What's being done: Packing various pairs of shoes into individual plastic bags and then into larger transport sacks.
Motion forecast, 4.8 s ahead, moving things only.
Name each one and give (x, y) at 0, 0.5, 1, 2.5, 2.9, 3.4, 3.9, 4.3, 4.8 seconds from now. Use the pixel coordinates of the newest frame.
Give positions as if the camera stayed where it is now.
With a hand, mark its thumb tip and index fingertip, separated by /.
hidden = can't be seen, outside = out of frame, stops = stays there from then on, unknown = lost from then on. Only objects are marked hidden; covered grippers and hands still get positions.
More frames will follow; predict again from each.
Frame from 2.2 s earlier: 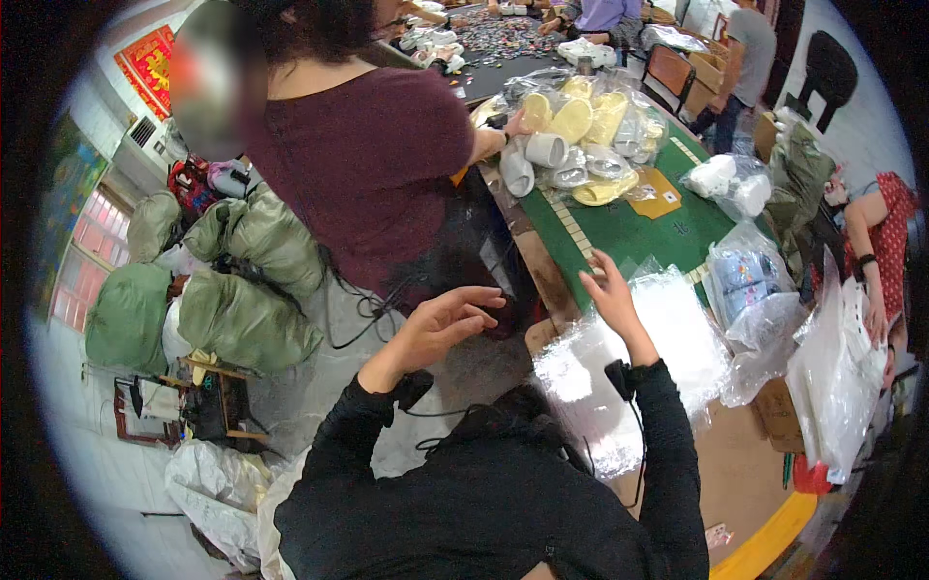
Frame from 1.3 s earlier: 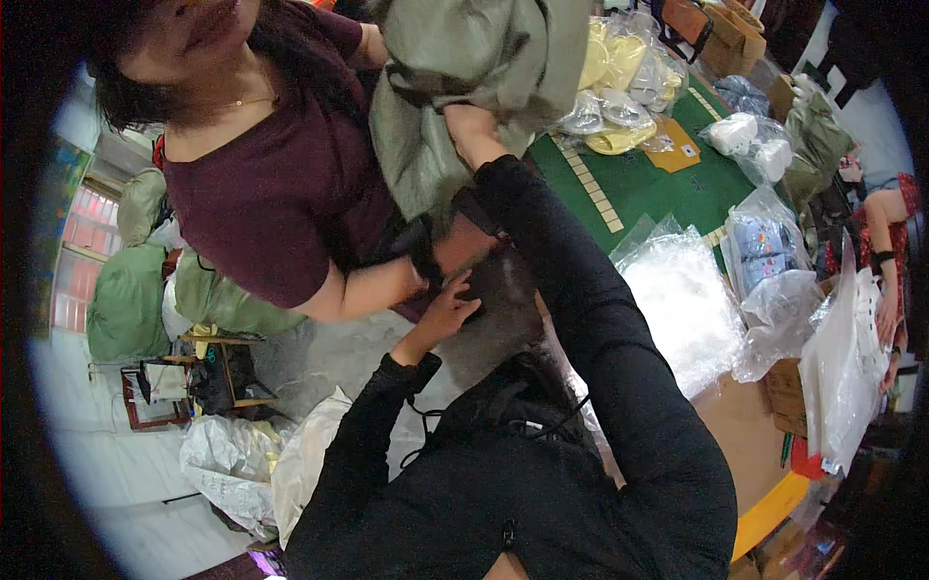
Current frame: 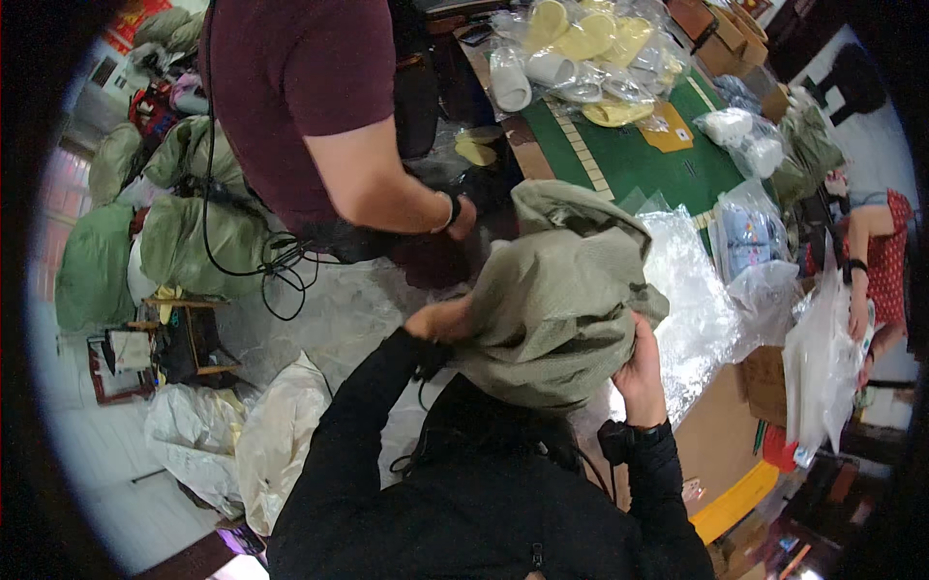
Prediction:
olive green woven sack: (559, 297) (446, 337) (458, 357) (500, 366) (539, 378) stops
stack of clear plastic bags: (679, 304) (679, 304) (679, 304) (648, 335) (655, 311) (660, 325) (648, 331) stops
crumpled translucent plastic bag: (762, 304) (762, 304) (762, 304) (762, 304) (762, 304) (762, 304) (774, 294) (788, 294) (775, 308)
left hand: (488, 298)/(508, 298) (394, 331)/(424, 342) (409, 385)/(423, 375) (502, 331)/(499, 298) (558, 284)/(552, 273) (547, 326)/(530, 325) (558, 334)/(542, 338) (559, 341)/(542, 343) (564, 339)/(546, 344)
right hand: (627, 311)/(604, 303) (512, 295)/(497, 287) (502, 364)/(513, 359) (670, 392)/(687, 400) (656, 335)/(667, 360) (664, 362)/(659, 363) (734, 307)/(751, 310) (758, 291)/(758, 298) (565, 270)/(566, 246)

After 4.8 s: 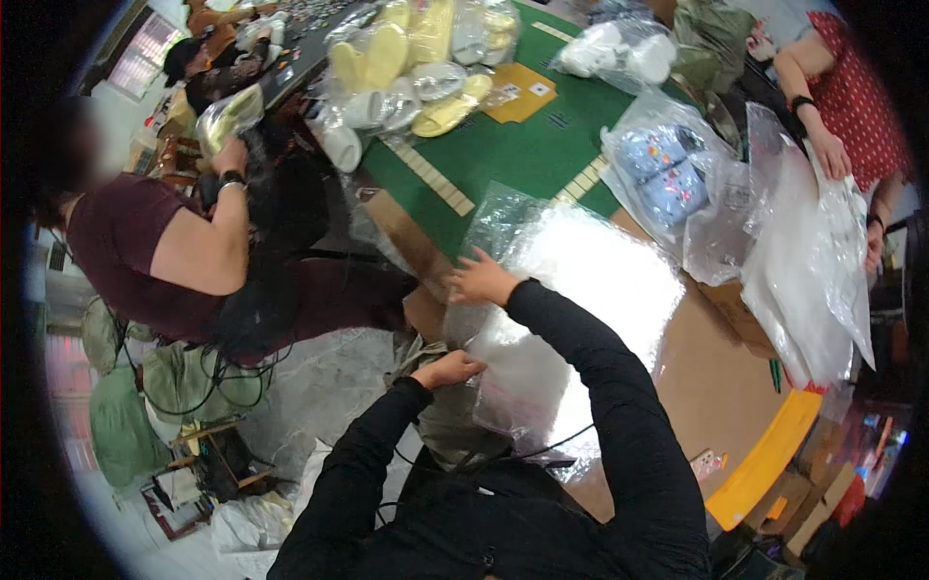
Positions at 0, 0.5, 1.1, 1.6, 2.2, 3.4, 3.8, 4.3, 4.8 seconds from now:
olive green woven sack: (447, 416) (398, 396) (309, 393) (347, 392) (389, 442) (332, 427) (353, 363) (392, 316) (407, 305)
stack of clear plastic bags: (569, 319) (574, 339) (584, 336) stops
left hand: (484, 365)/(473, 374) (378, 359)/(384, 349) (275, 342)/(281, 332) (320, 366)/(327, 354) (349, 374)/(343, 361) (301, 378)/(315, 375) (337, 283)/(334, 282) (395, 253)/(394, 258) (420, 247)/(422, 263)
right hand: (450, 301)/(446, 275) (459, 308)/(460, 291) (390, 381)/(384, 372) (396, 388)/(399, 366) (365, 381)/(380, 363) (421, 429)/(427, 425) (446, 316)/(459, 320) (427, 316)/(436, 310) (412, 330)/(438, 316)

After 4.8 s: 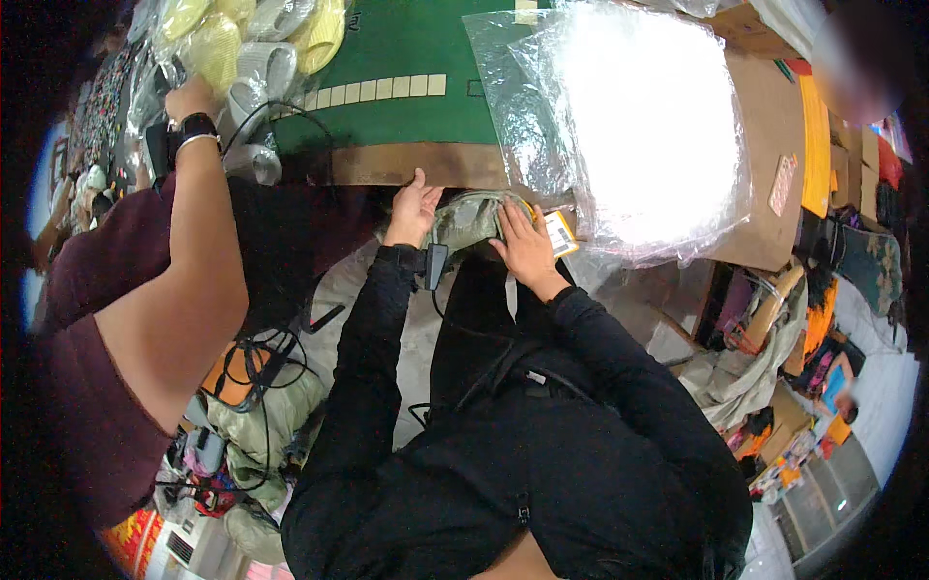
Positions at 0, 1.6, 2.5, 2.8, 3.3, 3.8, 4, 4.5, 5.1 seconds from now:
pair of black slide sandals: hidden hidden (420, 21) (420, 21) (438, 25) (440, 3) (452, 5) (574, 50) (673, 142)
left hand: (417, 166)/(427, 179) (417, 172)/(427, 174) (382, 225)/(368, 206) (382, 235)/(356, 232) (529, 238)/(525, 220) (506, 295)/(502, 286) (509, 298)/(505, 287) (515, 230)/(503, 207) (617, 162)/(591, 118)
right hand: (491, 241)/(501, 207) (536, 150)/(545, 148) (522, 274)/(522, 262) (504, 262)/(502, 251) (455, 38)/(452, 7) outside outside (610, 38)/(599, 13) (688, 162)/(700, 141)

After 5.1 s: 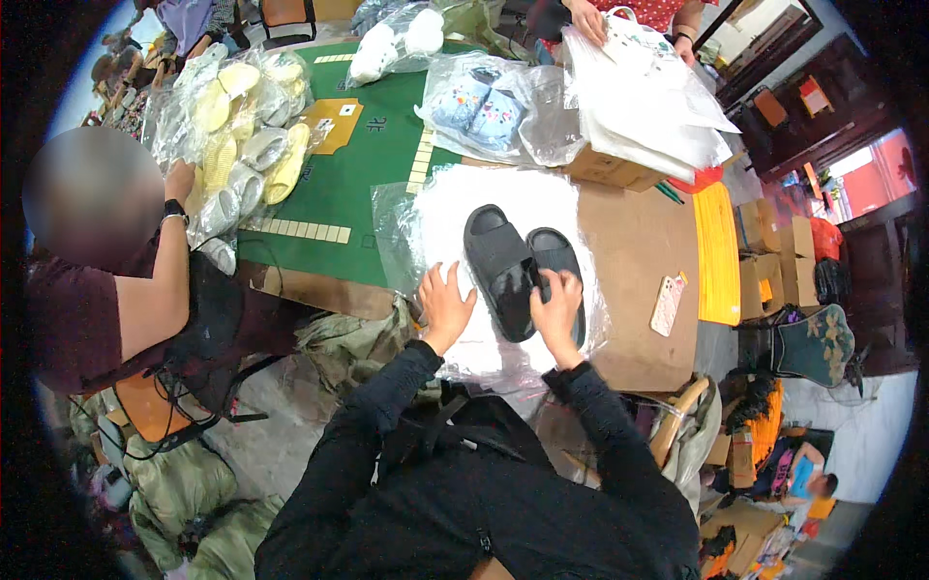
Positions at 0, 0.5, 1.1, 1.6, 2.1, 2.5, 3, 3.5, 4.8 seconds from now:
stack of clear plastic bags: (493, 273) (493, 273) (494, 250) (499, 252) (474, 242) (427, 237) (444, 246) (436, 246) (432, 235)
pair of black slide sandals: (523, 275) (516, 256) (494, 259) (513, 261) (508, 254) (566, 275) (594, 320) (567, 298) (500, 309)
left hand: (474, 297)/(452, 260) (468, 300)/(433, 262) (449, 266)/(411, 253) (474, 288)/(424, 263) (438, 263)/(438, 263) (391, 254)/(374, 212) (463, 327)/(476, 300) (427, 342)/(441, 321) (405, 271)/(406, 254)
right hand: (536, 291)/(547, 271) (503, 262)/(544, 242) (496, 254)/(523, 239) (510, 257)/(542, 243) (518, 251)/(536, 239) (584, 284)/(603, 264) (603, 315)/(621, 303) (554, 317)/(563, 307) (500, 311)/(507, 312)

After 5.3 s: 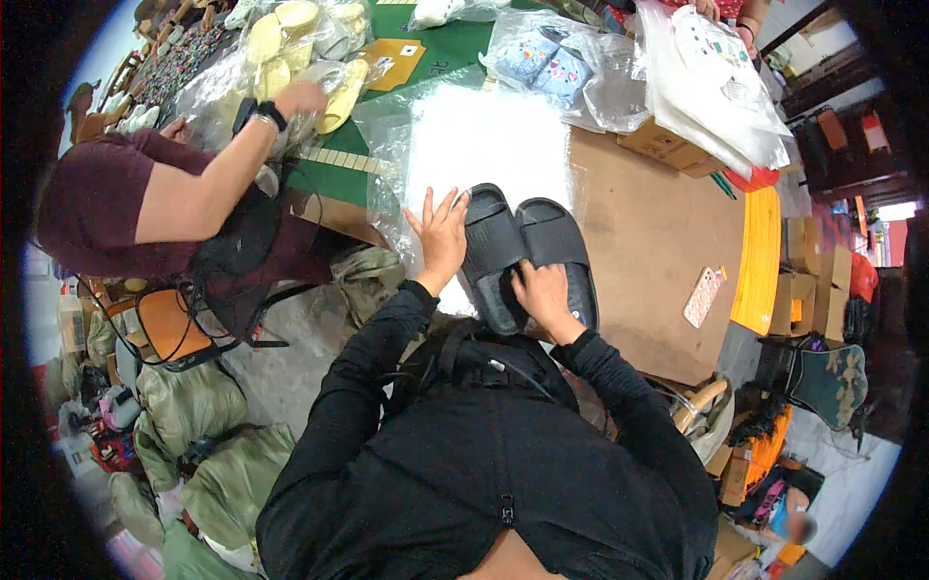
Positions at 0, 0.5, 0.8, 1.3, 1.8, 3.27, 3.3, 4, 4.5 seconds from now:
pair of black slide sandals: (528, 261) (522, 271) (520, 268) (516, 249) (509, 266) (511, 225) (510, 227) (494, 235) (494, 246)
single clear plastic bag: (482, 188) (483, 190) (486, 191) (487, 185) (491, 189) (502, 201) (500, 202) (494, 207) (479, 193)
left hand: (462, 214)/(468, 198) (470, 206)/(478, 190) (472, 222)/(486, 208) (469, 208)/(479, 192) (466, 208)/(477, 195) (485, 214)/(463, 180) (489, 215)/(470, 181) (432, 214)/(436, 206) (440, 207)/(455, 205)
right hand: (516, 273)/(526, 269) (515, 293)/(521, 281) (518, 276)/(526, 266) (522, 257)/(533, 244) (521, 275)/(518, 268) (511, 245)/(528, 231) (514, 245)/(532, 231) (498, 249)/(510, 232) (496, 255)/(510, 238)

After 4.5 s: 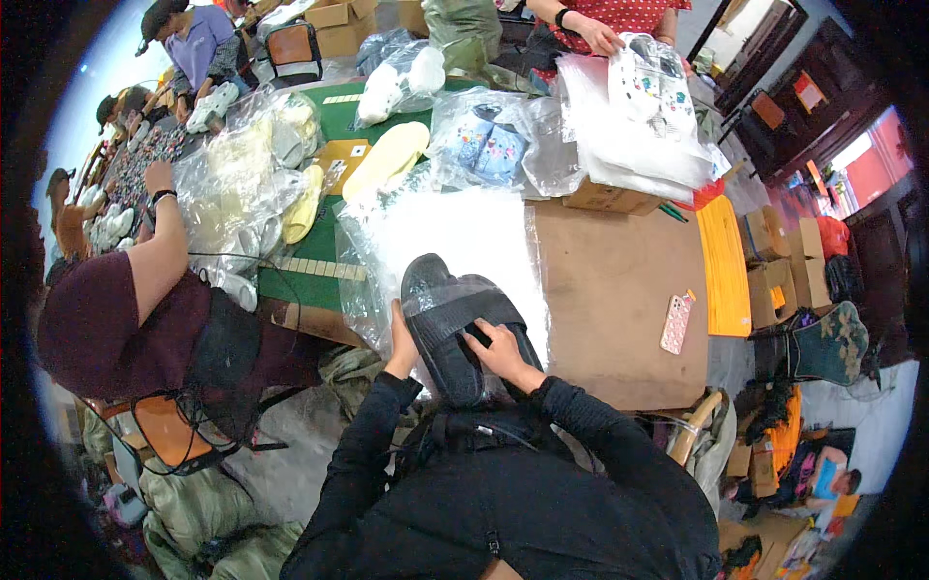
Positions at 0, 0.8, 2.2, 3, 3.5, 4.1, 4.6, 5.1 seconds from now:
olive green woven sack: (351, 377) (351, 377) (351, 377) (351, 377) (374, 399) (383, 425) (368, 486) (376, 506)
pair of black slide sandals: (464, 331) (470, 287) (448, 285) (461, 240) (429, 316) (361, 492) (384, 458) (389, 433)
single clear plastic bag: (443, 283) (459, 267) (452, 298) (472, 237) (434, 316) (369, 494) (384, 453) (381, 422)
left hand: (409, 303)/(422, 298) (416, 318)/(419, 303) (435, 338)/(441, 340) (378, 394)/(381, 389) (464, 412)/(461, 410) (440, 457)/(436, 458) (385, 507)/(392, 499) (406, 528)/(425, 522)
right hand: (468, 338)/(478, 320) (476, 293)/(486, 285) (442, 285)/(455, 252) (529, 260)/(520, 239) (515, 302)/(505, 288) (416, 473)/(395, 478) (413, 437)/(402, 433) (374, 394)/(376, 388)

